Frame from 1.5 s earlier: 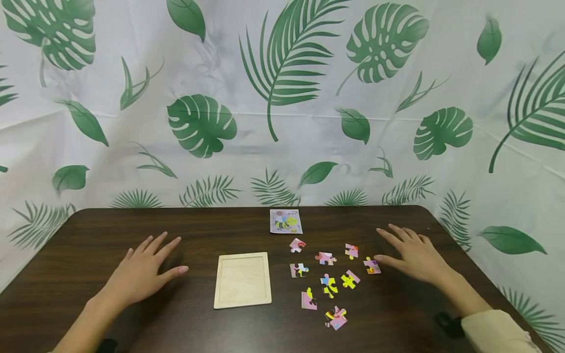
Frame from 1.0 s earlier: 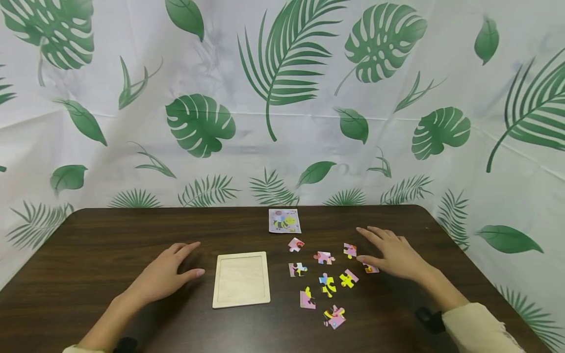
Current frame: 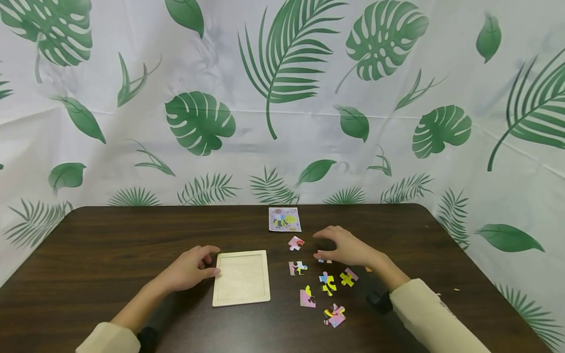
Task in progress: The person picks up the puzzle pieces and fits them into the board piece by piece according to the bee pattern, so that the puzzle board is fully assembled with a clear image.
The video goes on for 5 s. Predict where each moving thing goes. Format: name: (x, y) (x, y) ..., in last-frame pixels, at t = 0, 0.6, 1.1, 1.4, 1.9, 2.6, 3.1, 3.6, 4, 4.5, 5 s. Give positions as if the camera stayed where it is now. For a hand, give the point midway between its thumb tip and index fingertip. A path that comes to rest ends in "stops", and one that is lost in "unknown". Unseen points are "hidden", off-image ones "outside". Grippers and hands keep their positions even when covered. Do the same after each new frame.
pink corner puzzle piece with red flower: (296, 243) (296, 243) (295, 243) (295, 243) (294, 244) (294, 244) (294, 245) (294, 245) (293, 245) (281, 243) (255, 256)
right hand: (317, 247) (304, 246) (300, 246) (299, 244) (300, 244) (300, 245) (300, 246) (300, 246) (300, 246) (288, 246) (263, 256)

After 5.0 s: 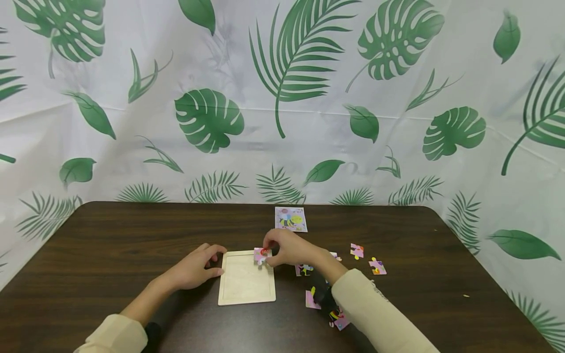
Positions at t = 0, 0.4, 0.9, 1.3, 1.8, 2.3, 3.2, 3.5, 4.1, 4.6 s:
pink corner puzzle piece with red flower: (261, 255) (244, 261) (237, 265) (235, 264) stops
right hand: (269, 256) (253, 262) (246, 266) (244, 265) (242, 263) (242, 262) (280, 249) (304, 247) (333, 257) (335, 259)

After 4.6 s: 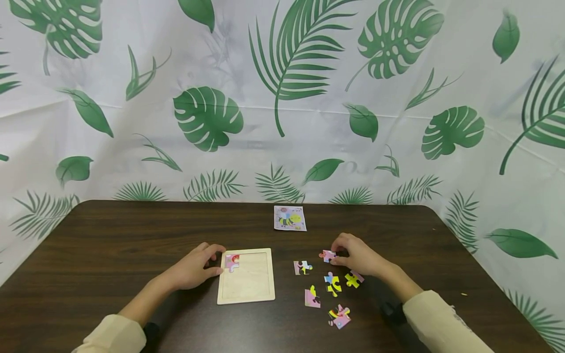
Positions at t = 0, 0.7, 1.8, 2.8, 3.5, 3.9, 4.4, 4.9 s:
pink edge puzzle piece with two side tabs: (328, 256) (329, 255) (329, 255) (329, 254) (315, 248) (297, 246) (270, 251) (252, 259)
right hand: (334, 258) (334, 258) (335, 258) (334, 257) (321, 250) (303, 247) (275, 252) (257, 260)

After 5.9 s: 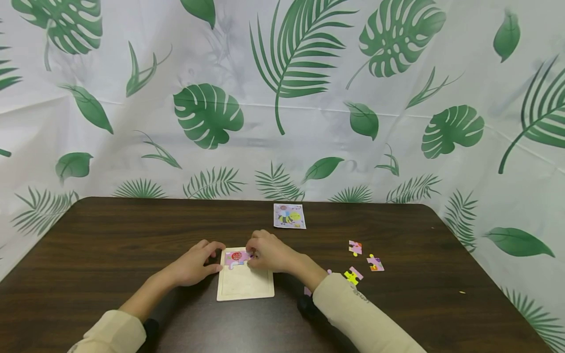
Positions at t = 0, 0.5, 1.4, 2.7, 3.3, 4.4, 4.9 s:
right hand: (251, 259) (249, 259) (248, 260) (249, 259) (256, 252) (321, 236) (356, 239)

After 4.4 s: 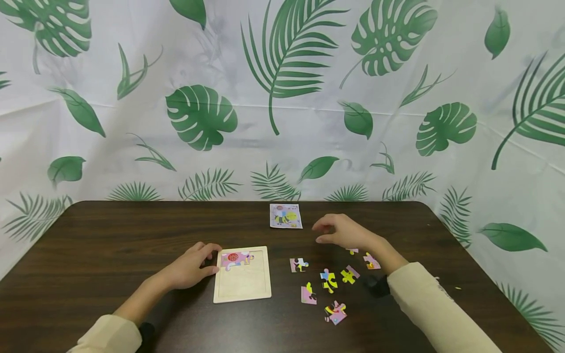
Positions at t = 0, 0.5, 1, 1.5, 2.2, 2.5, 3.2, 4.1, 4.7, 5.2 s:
pink corner puzzle piece with yellow tab: (352, 248) (352, 248) (352, 246) (352, 246) (352, 246) (352, 246) (351, 247) (351, 247) (335, 242) (312, 244)
right hand: (317, 236) (352, 237) (358, 245) (357, 247) (357, 247) (357, 248) (357, 249) (357, 249) (342, 244) (318, 246)

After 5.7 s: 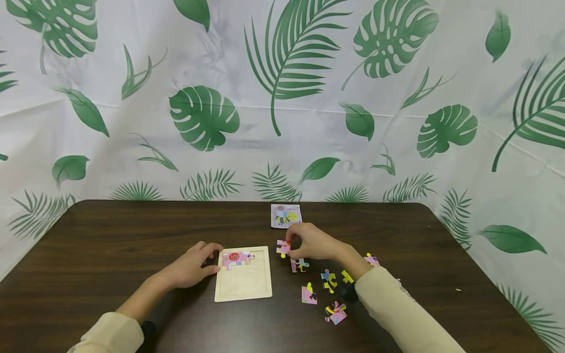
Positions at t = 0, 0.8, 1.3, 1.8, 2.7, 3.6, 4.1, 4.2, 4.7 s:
pink corner puzzle piece with yellow tab: (283, 248) (262, 256) stops
right hand: (291, 249) (268, 257) (264, 257) stops

